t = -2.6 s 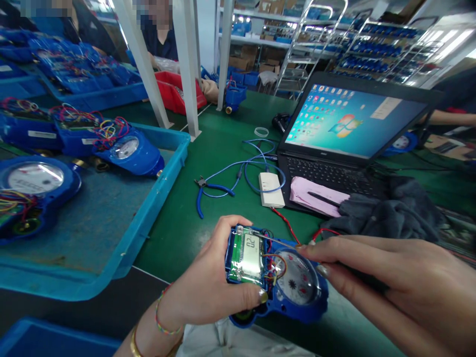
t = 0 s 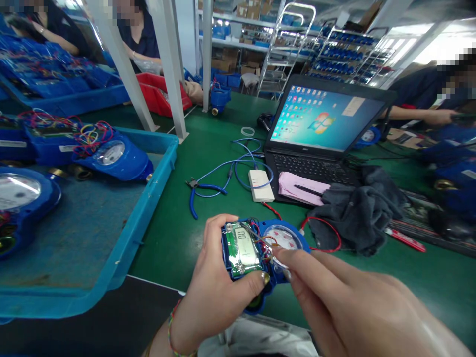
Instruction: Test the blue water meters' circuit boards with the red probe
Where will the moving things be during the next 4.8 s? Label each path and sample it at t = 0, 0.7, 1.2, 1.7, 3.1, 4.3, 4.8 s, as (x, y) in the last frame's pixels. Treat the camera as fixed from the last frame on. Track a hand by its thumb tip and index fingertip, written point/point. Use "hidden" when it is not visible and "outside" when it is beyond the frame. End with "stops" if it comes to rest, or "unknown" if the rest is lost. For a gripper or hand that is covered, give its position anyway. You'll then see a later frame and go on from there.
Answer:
blue water meter with exposed circuit board: (262, 255) (267, 262) (276, 278) (277, 284) (278, 278) (248, 244) (286, 280)
red probe cable with white tip: (312, 219) (312, 219) (312, 219) (312, 219) (332, 233) (342, 209) (398, 230)
thin metal rod: (262, 240) (328, 216) (321, 209) (313, 235) hidden hidden hidden
left hand: (255, 273)/(236, 226) (254, 287)/(234, 227) (267, 303)/(254, 221) (277, 306)/(265, 239) (292, 314)/(284, 323) (266, 250)/(217, 215) (301, 328)/(285, 238)
right hand: (303, 273)/(276, 256) (346, 246)/(336, 228) (332, 250)/(317, 239) (326, 324)/(293, 264) (321, 232)/(313, 236) (321, 224)/(294, 222) (366, 266)/(350, 256)

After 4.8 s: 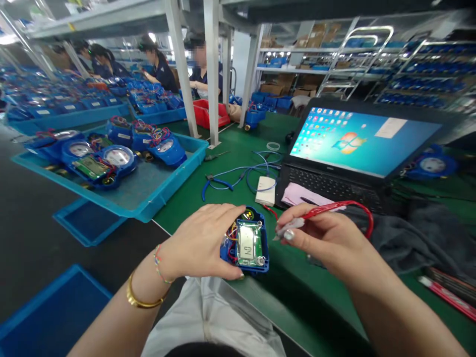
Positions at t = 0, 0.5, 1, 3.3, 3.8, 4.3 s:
blue water meter with exposed circuit board: (239, 241) (245, 247) (245, 248) hidden hidden (228, 230)
red probe cable with white tip: (316, 211) (285, 246) (282, 244) hidden hidden (288, 223)
left hand: (240, 277)/(249, 213) (250, 283)/(247, 225) (249, 279)/(246, 227) unknown
right hand: (284, 231)/(282, 227) (254, 258)/(252, 258) (253, 257)/(249, 258) unknown

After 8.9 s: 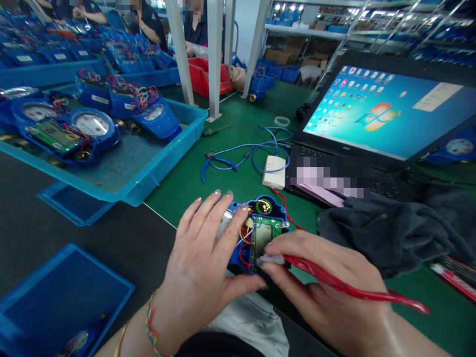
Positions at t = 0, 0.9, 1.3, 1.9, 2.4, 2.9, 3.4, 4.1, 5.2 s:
red probe cable with white tip: (309, 267) (297, 285) (320, 259) (310, 254) (308, 254) (308, 256) (307, 261) (305, 271) (306, 264)
left hand: (259, 272)/(246, 213) (255, 267)/(243, 211) (265, 278)/(245, 211) (266, 282)/(244, 211) (269, 281)/(245, 210) (267, 272)/(246, 210) (264, 268)/(246, 210) (257, 263)/(244, 210) (259, 265)/(247, 210)
right hand: (271, 258)/(269, 261) (266, 262)/(261, 259) (280, 254)/(275, 257) (274, 254)/(272, 260) (271, 256)/(272, 260) (270, 253)/(272, 259) (270, 251)/(269, 260) (268, 258)/(265, 263) (268, 258)/(268, 265)

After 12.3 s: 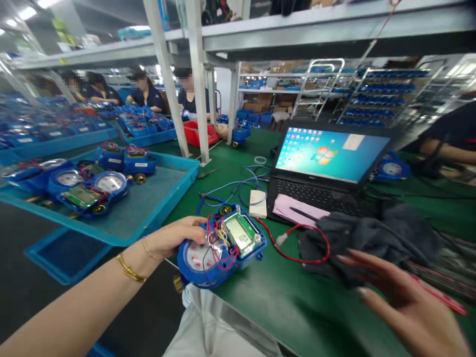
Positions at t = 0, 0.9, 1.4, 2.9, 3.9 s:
blue water meter with exposed circuit board: (219, 248) (249, 259) (250, 260) (250, 262) (251, 268)
blue-handled cutting pliers: (206, 201) (206, 201) (206, 201) (301, 210) (358, 259)
left hand: (205, 243)/(217, 234) (234, 274)/(242, 251) (235, 235)/(231, 248) (234, 238)/(233, 254) (242, 239)/(233, 241)
right hand: (351, 282)/(345, 252) (262, 297)/(271, 232) (262, 296)/(271, 233) (317, 202)/(311, 200) (366, 265)/(332, 267)

